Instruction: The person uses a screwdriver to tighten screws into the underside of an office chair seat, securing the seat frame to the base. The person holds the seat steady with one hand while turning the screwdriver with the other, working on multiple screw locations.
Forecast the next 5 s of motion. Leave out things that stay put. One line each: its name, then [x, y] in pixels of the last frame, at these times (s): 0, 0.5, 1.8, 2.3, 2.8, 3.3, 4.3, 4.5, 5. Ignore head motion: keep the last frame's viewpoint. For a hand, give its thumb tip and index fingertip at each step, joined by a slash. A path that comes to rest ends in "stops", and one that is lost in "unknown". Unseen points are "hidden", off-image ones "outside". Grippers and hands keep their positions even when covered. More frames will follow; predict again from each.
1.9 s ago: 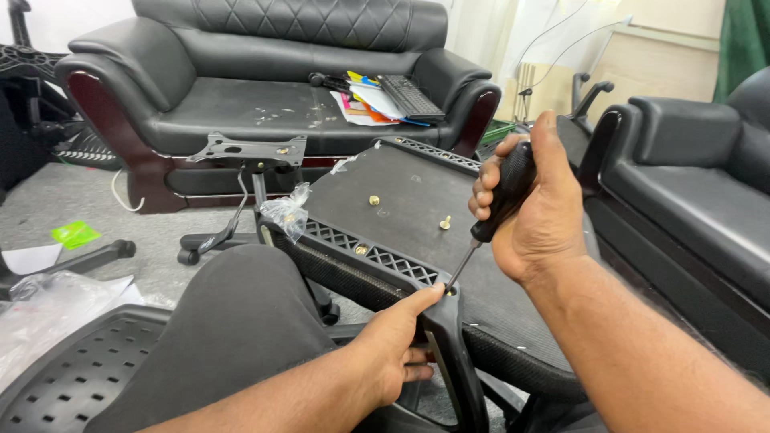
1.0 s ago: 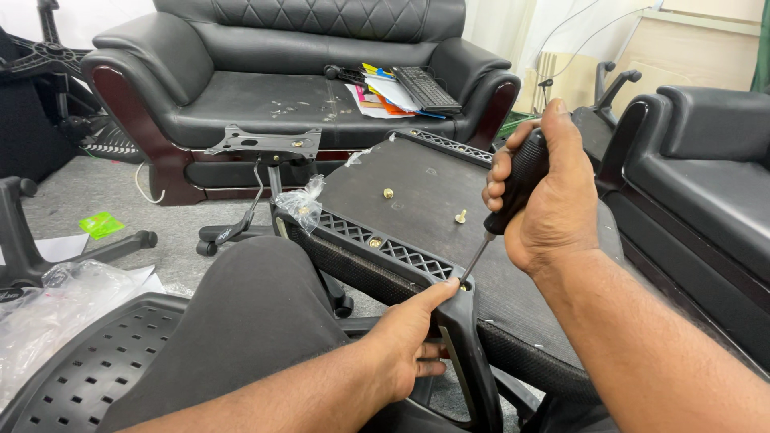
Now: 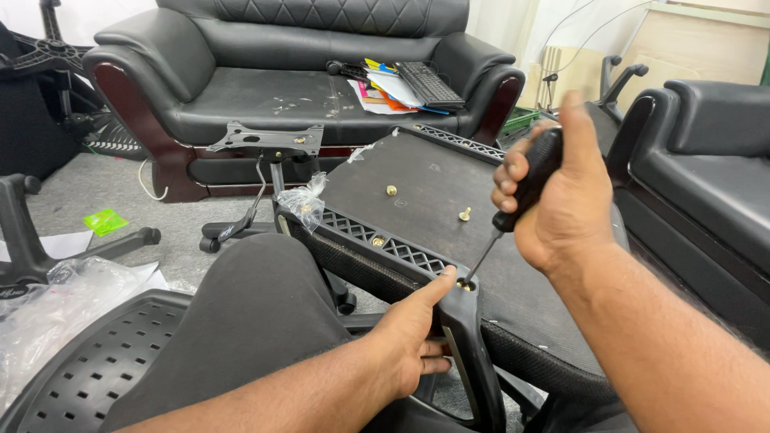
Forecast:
black-handled screwdriver: [515, 206] [504, 204] [494, 193] [495, 196] [490, 201] [487, 196] stops
left hand: [451, 270]/[450, 306] [456, 277]/[420, 302] [455, 272]/[415, 302] [453, 281]/[340, 252] [467, 281]/[459, 269] [467, 281]/[458, 273] [466, 265]/[465, 262] stops
right hand: [582, 89]/[538, 131] [568, 105]/[521, 132] [572, 101]/[496, 124] [562, 106]/[513, 121] [535, 101]/[502, 120] [550, 110]/[488, 123] [535, 118]/[488, 129] [522, 121]/[502, 133] [534, 128]/[490, 134]

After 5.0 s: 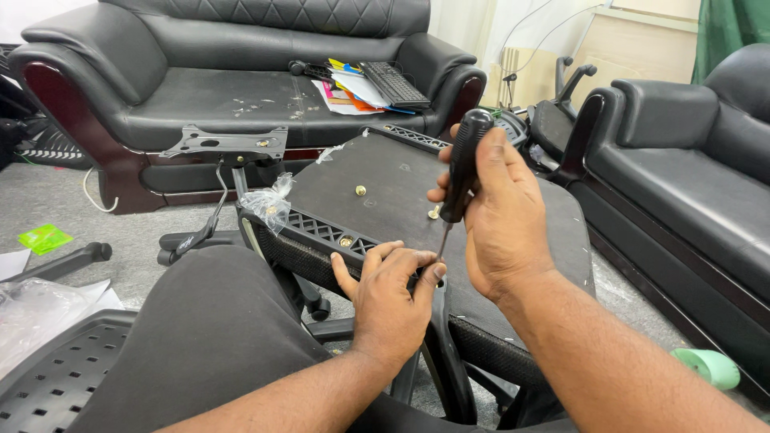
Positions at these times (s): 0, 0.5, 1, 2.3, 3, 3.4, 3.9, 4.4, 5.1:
left hand: [441, 270]/[439, 262] [441, 271]/[442, 252] [442, 271]/[437, 261] [442, 267]/[440, 255] [446, 266]/[446, 256] [444, 261]/[451, 248] [440, 254]/[446, 242] [437, 253]/[442, 242] [447, 258]/[454, 246]
right hand: [499, 130]/[457, 136] [527, 127]/[474, 140] [513, 119]/[478, 134] [493, 133]/[469, 138] [492, 133]/[469, 141] [503, 137]/[466, 133] [454, 183]/[463, 155] [445, 206]/[444, 183] [454, 203]/[449, 182]

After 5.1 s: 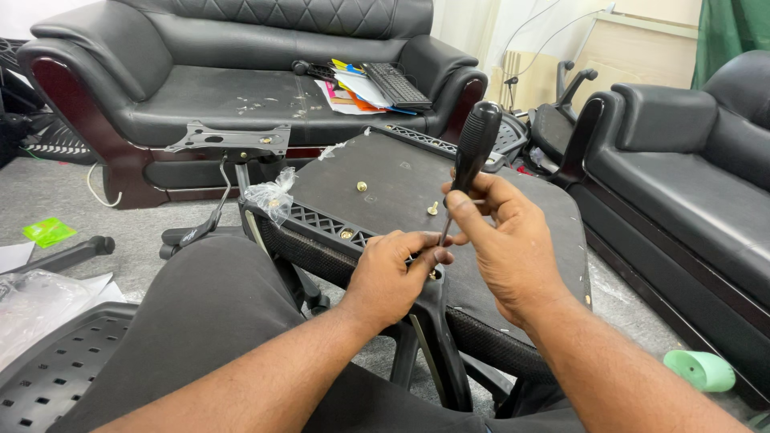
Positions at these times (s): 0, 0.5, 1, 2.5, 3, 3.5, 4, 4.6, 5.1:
black-handled screwdriver: [463, 178] [472, 178] [471, 191] [473, 181] [464, 179] [466, 180] [470, 178] [473, 181] [498, 171]
left hand: [446, 252]/[452, 241] [447, 248]/[450, 234] [441, 253]/[438, 237] [445, 255]/[445, 247] [448, 262]/[434, 251] [442, 263]/[440, 251] [448, 265]/[440, 243] [443, 277]/[439, 260] [453, 272]/[436, 256]
right hand: [453, 199]/[449, 179] [459, 193]/[459, 170] [436, 219]/[446, 193] [444, 228]/[456, 184] [445, 224]/[472, 170] [444, 224]/[449, 182] [448, 224]/[457, 193] [447, 221]/[460, 172] [463, 205]/[481, 161]

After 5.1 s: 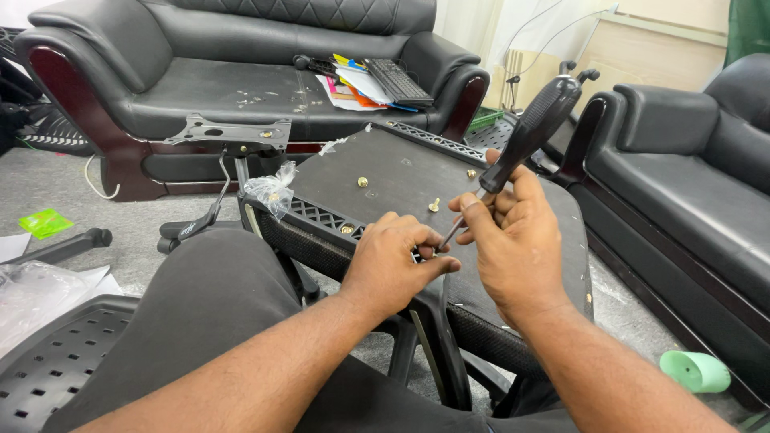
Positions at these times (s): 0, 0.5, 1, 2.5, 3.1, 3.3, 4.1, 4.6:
black-handled screwdriver: [504, 166] [536, 181] [523, 185] [447, 194] [430, 187] [428, 182] [419, 181] [422, 178]
brass screw: [450, 284] [466, 303] stops
left hand: [456, 267]/[439, 251] [442, 237]/[434, 231] [390, 242]/[381, 230] [383, 320]/[393, 271] [389, 284]/[376, 263] [387, 265]/[375, 255] [381, 263]/[372, 263] [375, 263]/[371, 258]
right hand: [468, 200]/[487, 156] [485, 200]/[516, 166] [474, 199]/[497, 172] [424, 191]/[415, 196] [409, 185]/[406, 195] [405, 187]/[403, 195] [396, 187]/[394, 196] [398, 178]/[395, 190]

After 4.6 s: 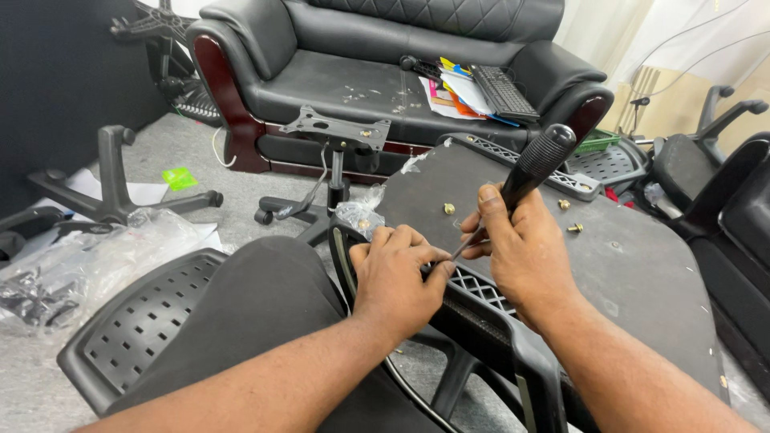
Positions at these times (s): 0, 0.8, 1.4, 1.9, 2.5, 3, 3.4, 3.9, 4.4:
black-handled screwdriver: [513, 192] [496, 188] [478, 184] [469, 184] [468, 191] [482, 196] [481, 189] [491, 189] [492, 193]
left hand: [449, 268]/[446, 262] [450, 270]/[446, 261] [451, 264]/[447, 250] [452, 265]/[445, 256] [454, 267]/[445, 254] [471, 337]/[447, 254] [476, 340]/[449, 249] [481, 342]/[453, 259] [482, 300]/[459, 263]
right hand: [487, 189]/[482, 200] [472, 196]/[468, 205] [455, 193]/[450, 204] [447, 199]/[450, 194] [477, 125]/[510, 86] [526, 78]/[500, 126] [506, 93]/[486, 106] [569, 96]/[511, 126] [548, 99]/[514, 122]

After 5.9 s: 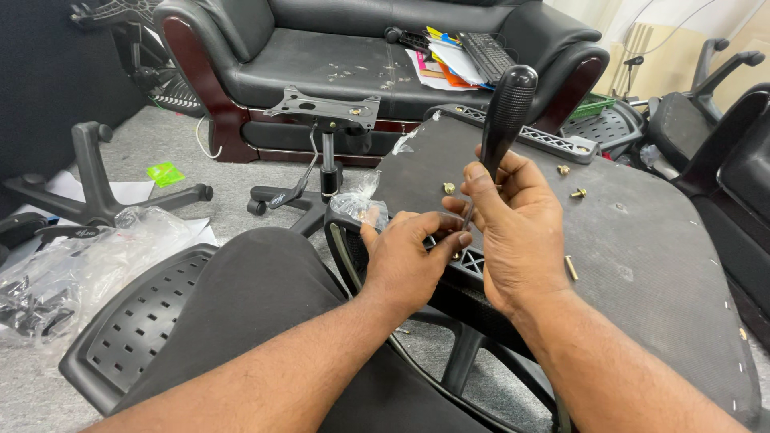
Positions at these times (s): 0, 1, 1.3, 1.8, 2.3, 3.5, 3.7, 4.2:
black-handled screwdriver: [491, 156] [487, 158] [488, 158] [482, 162] [482, 165] [476, 158] stops
left hand: [465, 236]/[461, 234] [462, 231]/[468, 232] [462, 241]/[457, 236] [465, 237]/[458, 231] [465, 231]/[464, 230] [456, 222]/[469, 218] [462, 226]/[461, 227] [456, 224]/[466, 220]
right hand: [475, 167]/[477, 158] [487, 175]/[476, 154] [477, 168]/[480, 144] [478, 178]/[474, 153] [464, 192]/[470, 167] [459, 187]/[462, 164] [465, 173]/[462, 154] [469, 175]/[461, 150]

